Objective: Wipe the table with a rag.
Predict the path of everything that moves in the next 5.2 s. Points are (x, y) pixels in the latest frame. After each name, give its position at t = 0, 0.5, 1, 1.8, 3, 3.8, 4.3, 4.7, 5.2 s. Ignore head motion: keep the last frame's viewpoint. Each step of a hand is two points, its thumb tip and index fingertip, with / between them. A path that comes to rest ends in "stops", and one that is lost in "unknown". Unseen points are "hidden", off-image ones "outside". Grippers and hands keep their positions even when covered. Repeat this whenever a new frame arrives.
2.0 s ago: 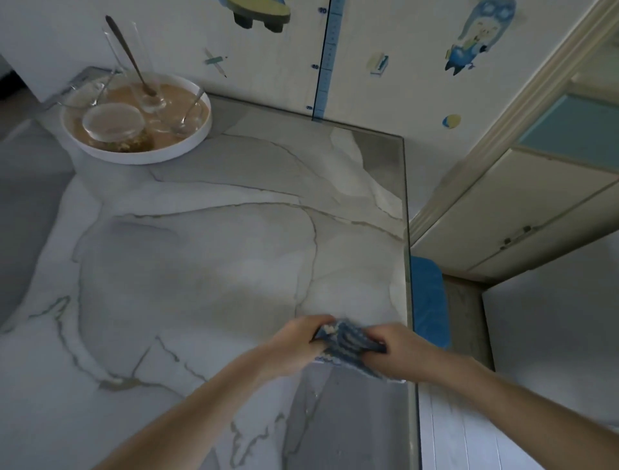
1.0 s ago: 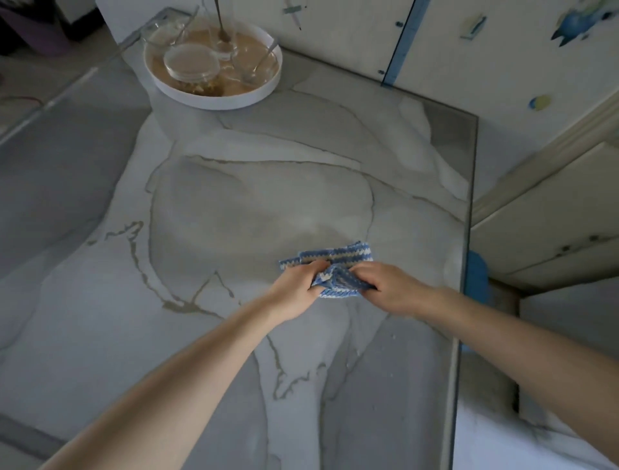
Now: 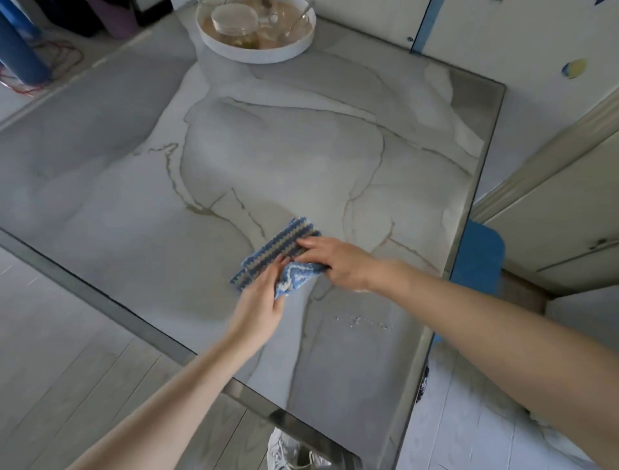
blue and white striped rag: (280, 260) (394, 332) (489, 368) (450, 338) (425, 386) (478, 237) (442, 309) (495, 363) (505, 334)
left hand: (280, 283)/(284, 256) (406, 352)/(407, 321) (477, 380)/(481, 354) (436, 341)/(428, 331) (436, 402)/(432, 385) (464, 223)/(466, 215) (433, 300)/(441, 292) (479, 364)/(469, 343) (407, 375)/(392, 352)
right hand: (322, 261)/(291, 250) (424, 322)/(393, 319) (510, 349)/(467, 340) (479, 329)/(481, 343) (446, 362)/(417, 359) (509, 249)/(485, 244) (452, 312)/(442, 304) (505, 356)/(497, 357) (515, 321)/(528, 331)

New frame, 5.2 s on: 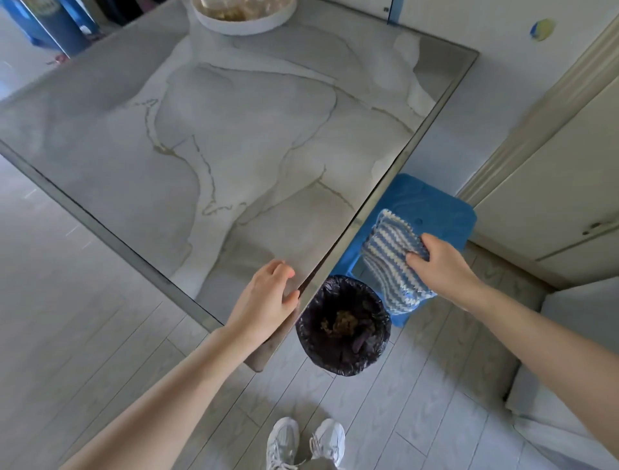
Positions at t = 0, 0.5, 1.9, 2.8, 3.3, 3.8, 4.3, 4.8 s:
blue and white striped rag: (395, 262) (354, 207) (343, 268) (385, 295) (362, 322) (343, 322) (375, 326) (425, 331)
grey marble-patterned table mat: (227, 134) (226, 130) (226, 132) (227, 155) stops
left hand: (296, 284)/(291, 267) (249, 219)/(256, 223) (253, 227)/(260, 233) (352, 315)/(360, 294) (343, 314)/(342, 305) (330, 316)/(331, 311) (348, 321)/(350, 317) (382, 316)/(383, 309)
right hand: (405, 250)/(414, 259) (355, 228)/(341, 217) (355, 276)/(329, 291) (385, 294)/(373, 279) (378, 324)/(378, 321) (360, 320)/(354, 319) (392, 323)/(394, 323) (463, 325)/(474, 332)

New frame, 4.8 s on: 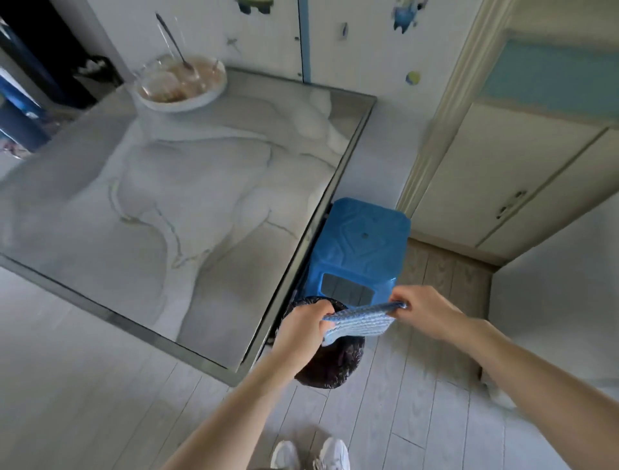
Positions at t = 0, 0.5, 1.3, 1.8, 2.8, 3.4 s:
blue and white striped rag: (361, 321) (252, 224) (182, 101) (182, 51) (248, 76) (294, 66)
left hand: (327, 317)/(329, 312) (220, 210)/(227, 204) (154, 64)/(169, 66) (162, 16)/(175, 23) (233, 61)/(229, 58) (270, 68)/(274, 66)
right hand: (388, 310)/(392, 312) (297, 216)/(299, 215) (224, 85)/(218, 82) (222, 33)/(217, 28) (276, 73)/(274, 71) (314, 71)/(313, 68)

